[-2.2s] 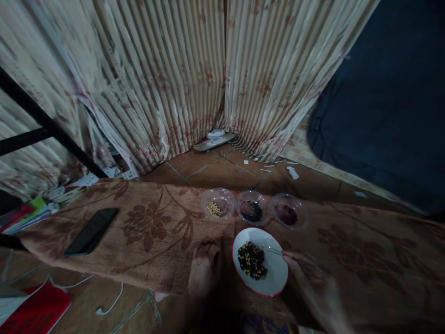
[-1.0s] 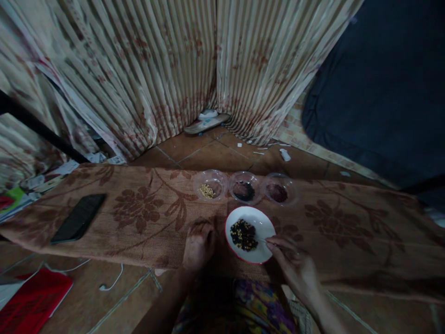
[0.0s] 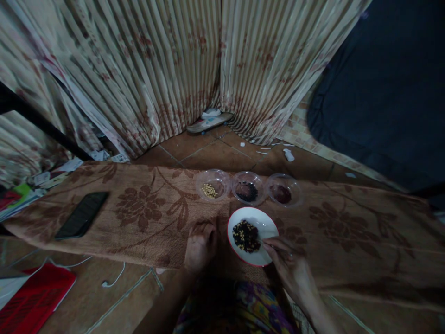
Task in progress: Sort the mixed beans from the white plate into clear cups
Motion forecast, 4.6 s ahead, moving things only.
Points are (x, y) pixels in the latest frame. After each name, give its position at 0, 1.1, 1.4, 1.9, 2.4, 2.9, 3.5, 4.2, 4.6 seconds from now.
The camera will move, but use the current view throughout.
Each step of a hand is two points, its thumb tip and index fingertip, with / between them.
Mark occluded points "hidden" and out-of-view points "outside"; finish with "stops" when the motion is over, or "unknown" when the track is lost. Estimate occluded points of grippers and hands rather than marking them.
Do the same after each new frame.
metal tweezers: (273, 247) (261, 210) (287, 235) (280, 243) (279, 242) (289, 239) (298, 234) (277, 243) (277, 244)
right hand: (266, 246)/(261, 245) (254, 207)/(250, 204) (284, 234)/(282, 232) (276, 243)/(271, 242) (274, 242)/(271, 242) (286, 241)/(281, 240) (291, 233)/(286, 231) (273, 243)/(269, 241) (273, 244)/(269, 242)

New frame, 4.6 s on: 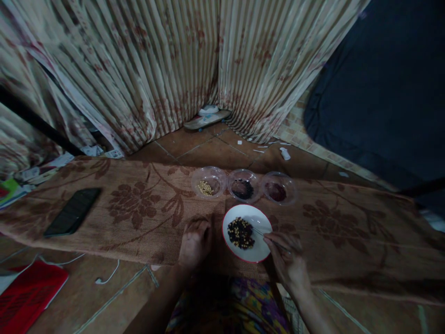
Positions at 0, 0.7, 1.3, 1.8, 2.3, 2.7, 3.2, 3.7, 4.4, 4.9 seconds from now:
metal tweezers: (270, 240) (322, 207) (277, 239) (270, 239) (268, 239) (308, 229) (301, 226) (264, 236) stops
right hand: (267, 241)/(263, 239) (312, 206)/(304, 206) (272, 238)/(268, 237) (266, 237)/(262, 236) (265, 238)/(261, 236) (298, 224)/(294, 224) (291, 222)/(287, 220) (263, 235)/(258, 235) stops

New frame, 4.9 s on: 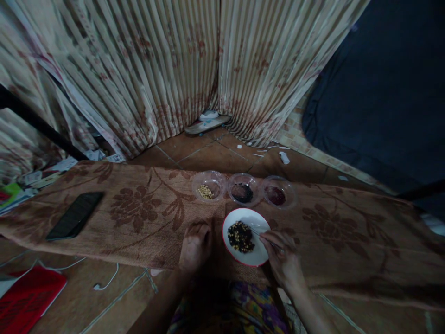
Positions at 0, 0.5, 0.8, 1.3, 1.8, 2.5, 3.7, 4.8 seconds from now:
metal tweezers: (265, 239) (253, 197) (269, 219) (264, 235) (262, 236) (263, 234) (264, 227) (273, 247)
right hand: (262, 240)/(259, 238) (247, 199)/(242, 197) (261, 218)/(258, 216) (260, 235)/(257, 233) (258, 237)/(255, 236) (260, 235)/(256, 234) (257, 225)/(253, 223) (269, 247)/(264, 245)

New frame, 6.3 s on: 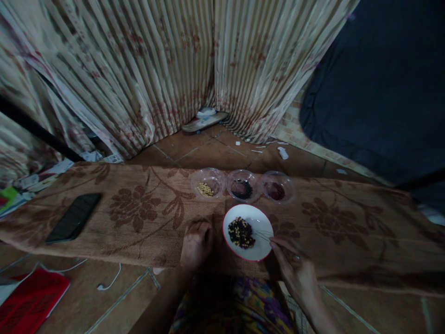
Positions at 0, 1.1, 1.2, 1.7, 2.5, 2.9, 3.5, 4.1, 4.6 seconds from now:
metal tweezers: (275, 244) (272, 240) (271, 241) (273, 222) (275, 188) (280, 228) (273, 244) stops

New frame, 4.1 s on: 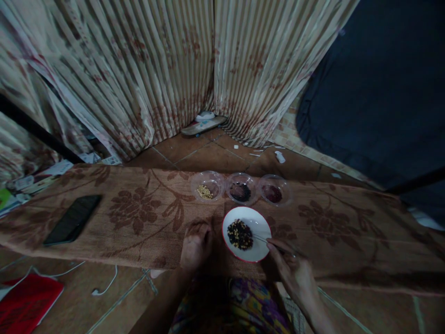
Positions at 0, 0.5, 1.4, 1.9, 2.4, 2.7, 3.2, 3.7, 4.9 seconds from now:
metal tweezers: (274, 246) (271, 245) (289, 221) (291, 234) (286, 225) (261, 191) (244, 185) (242, 186) (243, 189)
right hand: (270, 246)/(265, 243) (267, 246)/(263, 243) (275, 218)/(271, 217) (281, 229)/(277, 228) (276, 221)/(272, 220) (255, 191)/(251, 191) (239, 184)/(236, 185) (238, 184)/(234, 187) (236, 188)/(232, 189)

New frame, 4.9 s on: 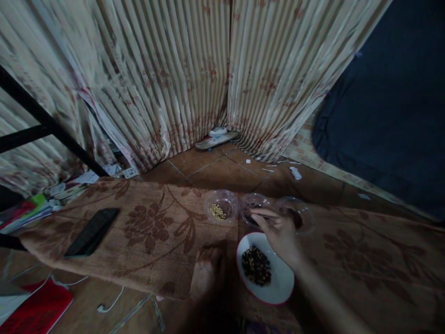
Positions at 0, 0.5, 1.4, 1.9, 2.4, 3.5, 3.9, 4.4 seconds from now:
metal tweezers: (261, 215) (230, 212) (228, 212) (229, 212) (229, 212) (229, 212) (229, 212) (305, 224)
right hand: (254, 214)/(250, 214) (226, 212)/(222, 215) (224, 212)/(221, 214) (224, 211)/(222, 215) (224, 212)/(222, 213) (224, 212)/(222, 214) (224, 210)/(222, 214) (288, 221)/(285, 217)

